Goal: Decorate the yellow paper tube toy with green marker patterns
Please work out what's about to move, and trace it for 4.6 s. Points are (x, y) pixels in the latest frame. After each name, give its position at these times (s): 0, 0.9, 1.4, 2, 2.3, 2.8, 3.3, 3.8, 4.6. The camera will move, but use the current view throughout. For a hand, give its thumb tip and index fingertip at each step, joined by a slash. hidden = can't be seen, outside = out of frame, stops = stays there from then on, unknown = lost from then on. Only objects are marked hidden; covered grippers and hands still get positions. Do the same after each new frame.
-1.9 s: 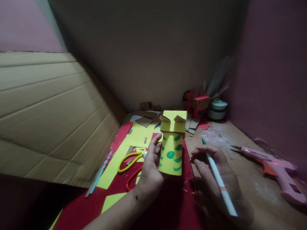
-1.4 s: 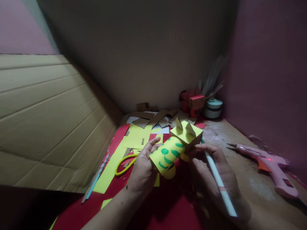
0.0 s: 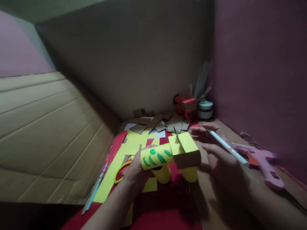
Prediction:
yellow paper tube toy animal with green spots: (172, 156) (176, 146) (185, 142) (195, 135) (196, 135) stops
white double-ended marker: (225, 144) (217, 144) (223, 140) (231, 132) (240, 133) (291, 170) (236, 189) (229, 194) (207, 176)
small white marker cap: hidden (170, 165) (170, 165) (172, 166) (172, 167) (181, 176) (179, 190) (189, 193) (199, 181)
left hand: (160, 152)/(161, 149) (166, 122)/(170, 122) (168, 120)/(170, 120) (175, 163)/(172, 160) (175, 166)/(172, 163) (182, 173)/(181, 174) (191, 185)/(190, 187) (193, 188)/(192, 195) (180, 175)/(182, 178)
right hand: (202, 141)/(203, 130) (198, 141)/(196, 134) (205, 138)/(202, 128) (213, 127)/(209, 121) (216, 121)/(211, 120) (247, 148)/(260, 150) (206, 181)/(213, 187) (206, 180)/(210, 196) (234, 172)/(228, 163)

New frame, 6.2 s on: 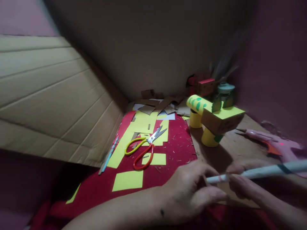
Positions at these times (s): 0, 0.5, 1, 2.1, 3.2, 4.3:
white double-ended marker: (259, 172) hidden hidden (176, 157) (175, 156) (181, 148)
small white marker cap: (297, 167) hidden hidden (182, 156) (181, 155) (190, 146)
small white marker cap: (213, 180) (207, 203) (173, 194) (165, 182) (165, 182) (163, 180)
left hand: (229, 199)/(220, 183) (213, 219)/(195, 225) (167, 196)/(170, 184) (154, 175)/(159, 180) (156, 175)/(161, 181) (157, 178)/(159, 175)

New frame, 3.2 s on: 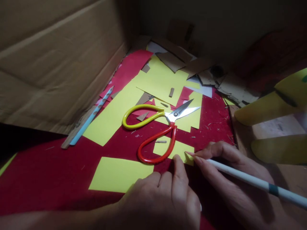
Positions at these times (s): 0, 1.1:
white double-ended marker: (249, 180) (271, 170)
small white marker cap: (294, 198) outside
small white marker cap: (201, 207) (196, 200)
left hand: (184, 188)/(180, 189) (186, 195)/(182, 181)
right hand: (197, 158)/(200, 166) (210, 151)/(213, 151)

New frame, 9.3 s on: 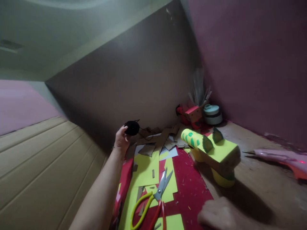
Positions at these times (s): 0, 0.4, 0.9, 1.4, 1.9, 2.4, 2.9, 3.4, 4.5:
black yarn ball: (132, 128) (170, 166) (214, 205) (212, 208) (213, 209) (214, 209) (211, 206) (192, 181) (192, 181)
left hand: (129, 124)/(130, 122) (163, 157)/(166, 151) (204, 203)/(201, 190) (171, 195)/(172, 204) (141, 189)/(138, 197) (90, 206)/(79, 207) (48, 214)/(35, 221) (116, 184)/(106, 183) (169, 204)/(165, 183)

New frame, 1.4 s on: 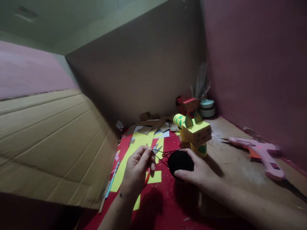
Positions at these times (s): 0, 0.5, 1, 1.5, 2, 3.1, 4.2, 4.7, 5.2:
black yarn ball: (180, 164) (180, 163) (181, 162) (181, 163) (174, 149) stops
left hand: (153, 149)/(153, 156) (133, 146)/(131, 148) (98, 149)/(91, 146) (71, 146)/(66, 145) (116, 139)/(110, 135) (151, 154)/(151, 143) (136, 143)/(138, 143) (149, 151)/(150, 151) (168, 165)/(168, 179)
right hand: (174, 172)/(176, 156) (178, 168)/(175, 155) (181, 160)/(178, 157) (174, 163)/(177, 158) (165, 154)/(167, 150) (162, 176)/(157, 155) (164, 168)/(170, 173) (167, 166)/(170, 170) (167, 166)/(169, 171)

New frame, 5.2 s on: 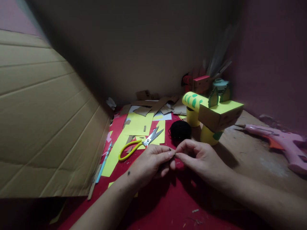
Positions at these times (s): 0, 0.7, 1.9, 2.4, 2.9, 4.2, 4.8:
left hand: (176, 152)/(176, 168) (180, 169)/(180, 181) (154, 145)/(153, 140) (148, 139)/(146, 134) (144, 138)/(142, 134) (143, 143)/(144, 138) (176, 157)/(179, 159)
right hand: (175, 153)/(176, 158) (173, 161)/(176, 165) (182, 141)/(186, 145) (183, 141)/(187, 146) (184, 140)/(187, 147) (178, 148)/(183, 153) (176, 150)/(181, 155)

